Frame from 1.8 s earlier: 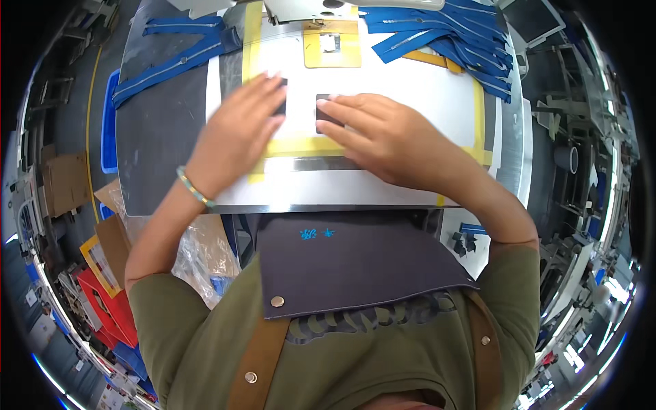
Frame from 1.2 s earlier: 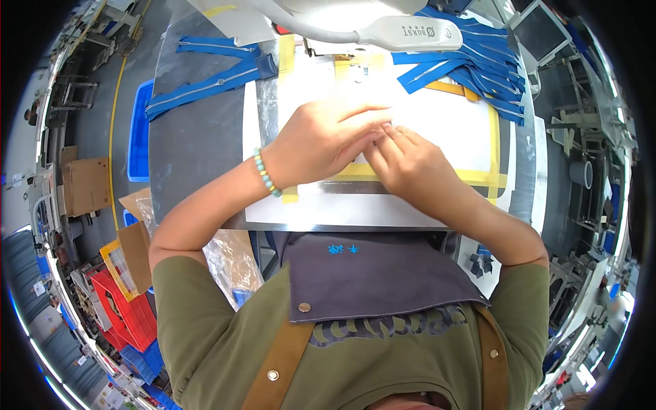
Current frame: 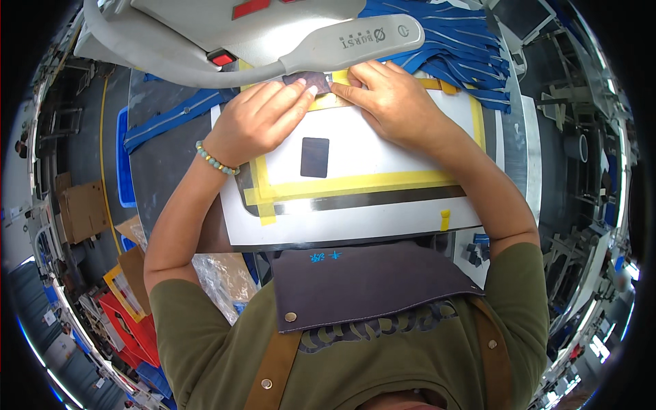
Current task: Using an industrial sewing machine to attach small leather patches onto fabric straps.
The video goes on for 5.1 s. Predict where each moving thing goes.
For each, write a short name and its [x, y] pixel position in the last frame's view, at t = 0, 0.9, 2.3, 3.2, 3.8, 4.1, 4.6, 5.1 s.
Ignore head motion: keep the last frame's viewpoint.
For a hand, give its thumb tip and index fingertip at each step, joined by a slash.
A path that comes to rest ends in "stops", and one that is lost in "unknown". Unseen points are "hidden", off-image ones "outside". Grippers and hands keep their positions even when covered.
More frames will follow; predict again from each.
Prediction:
small dark leather patch: [308, 82] [322, 82] hidden [314, 80] [317, 81] [320, 80] [315, 77] hidden
blue zipper strap: hidden hidden hidden [417, 54] [425, 49] [523, 37] [383, 65] [378, 71]
left hand: [290, 109]/[310, 91] [310, 95]/[313, 91] [320, 76]/[307, 88] [297, 95]/[300, 87] [300, 100]/[303, 89] [304, 102]/[306, 88] [306, 104]/[306, 90] [320, 114]/[322, 88]
right hand: [355, 103]/[338, 91] [365, 89]/[354, 83] [342, 102]/[326, 92] [399, 54]/[393, 39] [407, 43]/[402, 36] unknown

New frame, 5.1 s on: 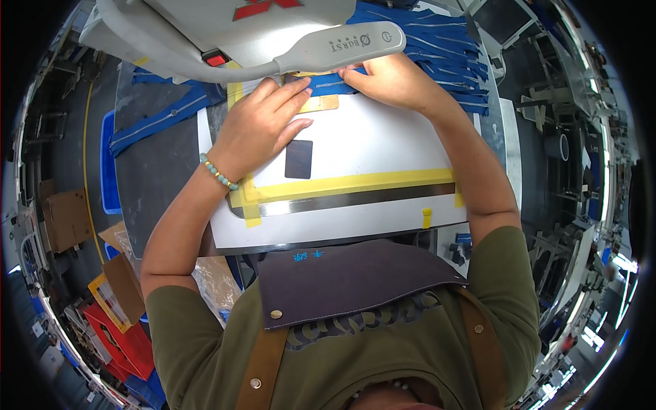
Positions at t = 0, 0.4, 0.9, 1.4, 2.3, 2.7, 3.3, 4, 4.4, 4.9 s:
small dark leather patch: hidden hidden hidden [290, 78] [293, 85] [294, 88] [305, 91] stops
blue zipper strap: [359, 78] [381, 78] [378, 81] [366, 81] [312, 87] [306, 87] [309, 88] [337, 83] [314, 85] [313, 85]
left hand: [303, 120]/[305, 95] [304, 118]/[307, 97] [303, 116]/[306, 93] [300, 117]/[302, 93] [300, 115]/[301, 92] [280, 124]/[286, 95] [292, 130]/[296, 99] [301, 120]/[302, 97] [297, 121]/[302, 99] [291, 123]/[304, 101]
right hand: [344, 74]/[339, 68] [422, 68]/[429, 70] [360, 33]/[337, 18] [358, 85]/[355, 80] [338, 99]/[321, 93] [339, 97]/[315, 94] [336, 104]/[319, 97] [349, 98]/[325, 95] [343, 104]/[329, 97] [341, 106]/[334, 99]

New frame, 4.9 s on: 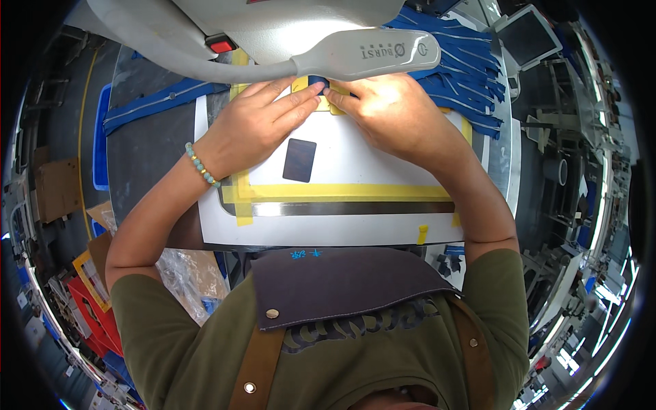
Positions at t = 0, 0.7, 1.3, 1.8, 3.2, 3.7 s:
blue zipper strap: [325, 82] [322, 83] [351, 83] [350, 86] hidden [363, 81]
yellow sewing template with flap: [319, 95] [317, 96] [319, 90] [319, 90] [320, 82] [322, 78]
left hand: [295, 120]/[312, 99] [292, 117]/[310, 99] [289, 110]/[309, 96] [289, 110]/[310, 95] [273, 109]/[290, 82] [276, 110]/[290, 78]
right hand: [351, 110]/[344, 101] [347, 105]/[346, 99] [370, 108]/[348, 94] [374, 111]/[347, 95] [372, 96]/[346, 79] [372, 79]/[356, 63]

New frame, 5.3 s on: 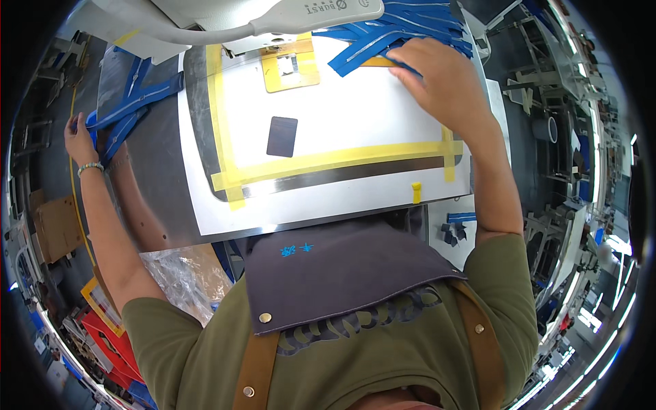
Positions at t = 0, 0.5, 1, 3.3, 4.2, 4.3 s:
small dark leather patch: [282, 136] [282, 136] [297, 123] [279, 60] [288, 60] [288, 60]
left hand: [79, 115]/[80, 113] [265, 146]/[269, 110] [298, 145]/[292, 112] [266, 87]/[277, 75] [266, 81]/[282, 69] [265, 81]/[282, 69]
right hand: [399, 72]/[398, 58] [386, 47]/[381, 24] outside [323, 65]/[319, 60] [331, 60]/[328, 56] [331, 60]/[328, 56]

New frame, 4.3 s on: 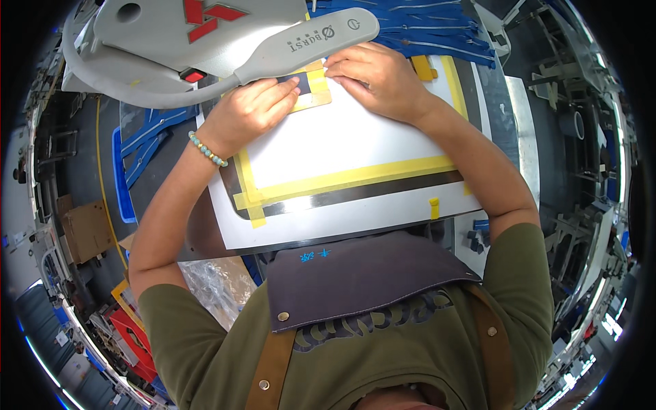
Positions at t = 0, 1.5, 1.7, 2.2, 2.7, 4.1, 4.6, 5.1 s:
small dark leather patch: [294, 84] [292, 89] [289, 91] [293, 88] [298, 86] [294, 85] [281, 80] hidden
blue zipper strap: hidden hidden hidden hidden hidden [485, 15] [352, 72] [355, 70]
left hand: [276, 104]/[291, 92] [282, 83]/[275, 94] [283, 81]/[279, 90] [294, 88]/[283, 96] [272, 108]/[284, 93] [275, 110]/[287, 96] [274, 111]/[286, 95] [291, 114]/[297, 92]
right hand: [338, 79]/[335, 75] [325, 123]/[311, 97] [320, 118]/[299, 92] [316, 109]/[310, 94] [328, 90]/[316, 79] outside [332, 82]/[321, 69] [329, 74]/[320, 66]

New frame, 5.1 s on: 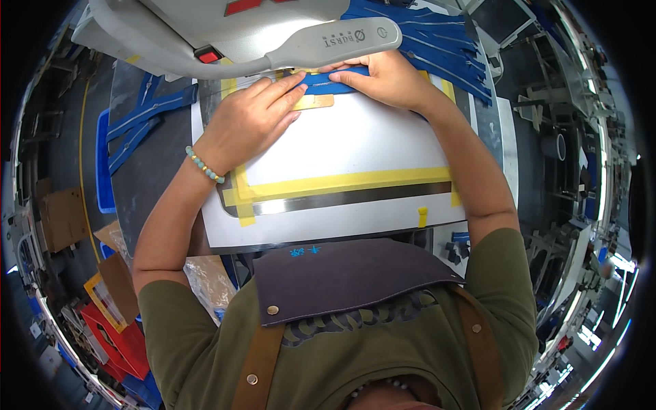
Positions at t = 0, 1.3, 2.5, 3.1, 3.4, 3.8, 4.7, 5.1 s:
small dark leather patch: hidden hidden [288, 77] [288, 76] [289, 87] [300, 88] stops
blue zipper strap: [361, 77] [344, 82] [371, 76] [304, 81] [301, 89] [303, 87] stops
left hand: [291, 113]/[301, 92] [296, 113]/[299, 92] [297, 113]/[305, 95] [296, 112]/[303, 94] [272, 118]/[278, 95] [285, 126]/[292, 92] [291, 116]/[296, 92] [287, 116]/[293, 94]
right hand: [335, 78]/[326, 69] [354, 97]/[334, 83] [365, 71]/[349, 61] [343, 91]/[321, 86] [337, 98]/[312, 93] [328, 104]/[309, 96] [332, 98]/[316, 91] [327, 98]/[321, 85]

